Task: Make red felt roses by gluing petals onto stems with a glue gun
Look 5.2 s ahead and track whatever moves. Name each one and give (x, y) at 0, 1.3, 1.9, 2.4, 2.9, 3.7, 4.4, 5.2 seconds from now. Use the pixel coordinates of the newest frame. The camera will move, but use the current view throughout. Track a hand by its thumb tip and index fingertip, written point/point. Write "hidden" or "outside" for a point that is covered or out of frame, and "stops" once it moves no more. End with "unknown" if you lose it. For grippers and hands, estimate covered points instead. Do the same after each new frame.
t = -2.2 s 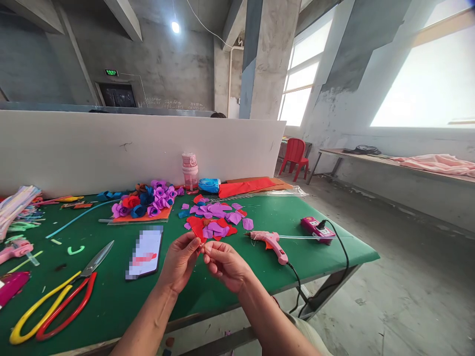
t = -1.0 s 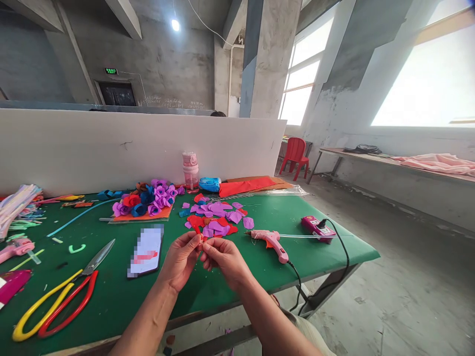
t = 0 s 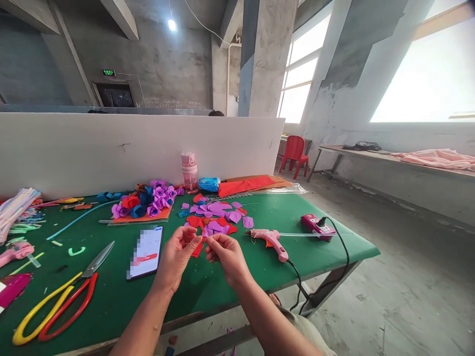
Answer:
thin stem with red felt bud: (203, 235) (207, 231) (209, 233) (201, 240) (198, 240) (202, 236) (215, 234) (213, 235)
left hand: (200, 236)/(197, 232) (201, 236)/(207, 232) (203, 243)/(196, 253) (199, 239)/(203, 243) (201, 240)/(201, 245) (204, 239)/(207, 244) (218, 244)/(220, 248) (218, 245)/(217, 247)
right hand: (208, 238)/(207, 244) (211, 242)/(210, 245) (213, 241)/(211, 243) (205, 250)/(204, 254) (204, 249)/(201, 257) (206, 244)/(201, 253) (214, 237)/(212, 241) (218, 231)/(212, 234)

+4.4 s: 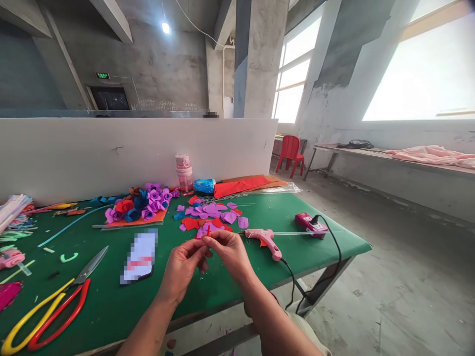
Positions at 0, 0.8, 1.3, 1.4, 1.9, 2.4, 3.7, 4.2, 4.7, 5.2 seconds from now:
right hand: (206, 238)/(205, 243) (211, 233)/(205, 236) (212, 233)/(208, 238) (212, 235)/(208, 239) (213, 236)/(209, 242) (212, 237)/(211, 242) (209, 240)/(210, 246) (212, 237)/(216, 245) (212, 238)/(212, 239) (214, 234)/(217, 239)

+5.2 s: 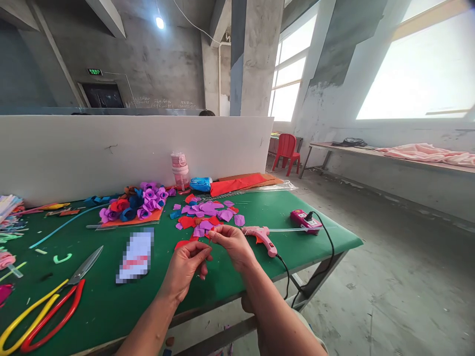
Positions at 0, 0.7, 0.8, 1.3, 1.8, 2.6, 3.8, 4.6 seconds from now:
thin stem with red felt bud: (210, 234) (206, 237) (206, 236) (206, 237) (202, 235) (187, 235) (152, 225) (169, 225)
left hand: (213, 248)/(212, 251) (208, 245)/(209, 248) (209, 246)/(209, 249) (211, 247)/(209, 251) (207, 245)/(205, 248) (192, 238)/(191, 242) (158, 234)/(158, 237) (169, 233)/(171, 237)
right hand: (210, 232)/(213, 236) (203, 237)/(206, 243) (203, 237)/(205, 244) (203, 237)/(207, 243) (210, 230)/(202, 237) (194, 246)/(193, 257) (211, 214)/(213, 218) (195, 237)/(190, 237)

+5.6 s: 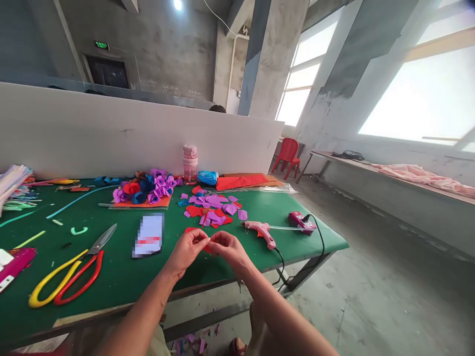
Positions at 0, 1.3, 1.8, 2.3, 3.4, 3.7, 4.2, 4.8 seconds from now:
thin stem with red felt bud: (210, 237) (220, 226) (221, 231) stops
red felt petal: (209, 246) (216, 249) (216, 254) stops
pink hot glue gun: (261, 230) (261, 233) (253, 240) (243, 247) (236, 247) (234, 249) stops
left hand: (213, 237)/(208, 243) (221, 244)/(219, 247) (218, 248)/(217, 251) (217, 250)/(217, 254) stops
right hand: (213, 240)/(212, 243) (265, 233)/(256, 240) (255, 243)/(252, 252) (247, 257)/(247, 263) (239, 256)/(242, 263) (238, 257)/(239, 263) (236, 258)/(234, 259) (235, 258)/(235, 262)

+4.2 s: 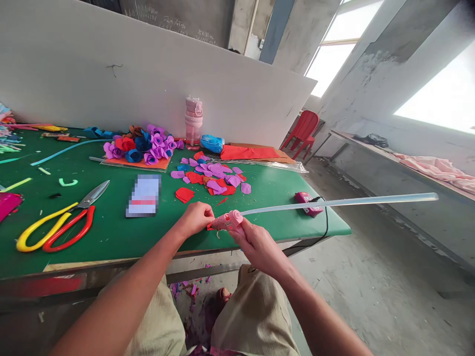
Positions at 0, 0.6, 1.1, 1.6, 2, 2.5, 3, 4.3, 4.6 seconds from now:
pink hot glue gun: (231, 222) (230, 222) (232, 221) (235, 221) (240, 220) (231, 222) (238, 221) (240, 219) (235, 221)

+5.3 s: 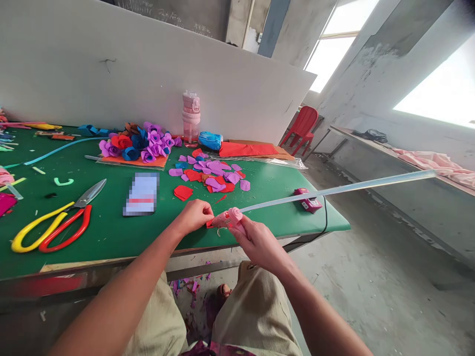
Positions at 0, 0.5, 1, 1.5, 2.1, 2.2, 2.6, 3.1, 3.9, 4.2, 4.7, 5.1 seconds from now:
thin stem with red felt bud: (221, 199) (219, 196) (213, 192) (206, 202) (192, 197) (181, 184) (189, 185) (200, 186) (203, 192) stops
red felt petal: (209, 223) (211, 219) (207, 208) (204, 215) (197, 211) (201, 197) (211, 189) (208, 186) stops
pink hot glue gun: (231, 219) (261, 210) (256, 205) stops
left hand: (213, 218)/(212, 222) (216, 213)/(212, 216) (211, 201)/(207, 205) (205, 207)/(206, 209) (190, 203)/(194, 201) (179, 194)/(187, 192) (187, 193)/(185, 200) (197, 195)/(196, 200) (204, 201)/(201, 204) stops
right hand: (234, 228)/(236, 233) (263, 211)/(257, 224) (253, 199)/(259, 210) (211, 210)/(205, 220) (199, 206)/(196, 217) (203, 194)/(199, 205) (218, 188)/(213, 199) (213, 184)/(218, 195) (213, 185)/(211, 199) (214, 184)/(206, 196) (214, 184)/(202, 193) (213, 184)/(202, 193)

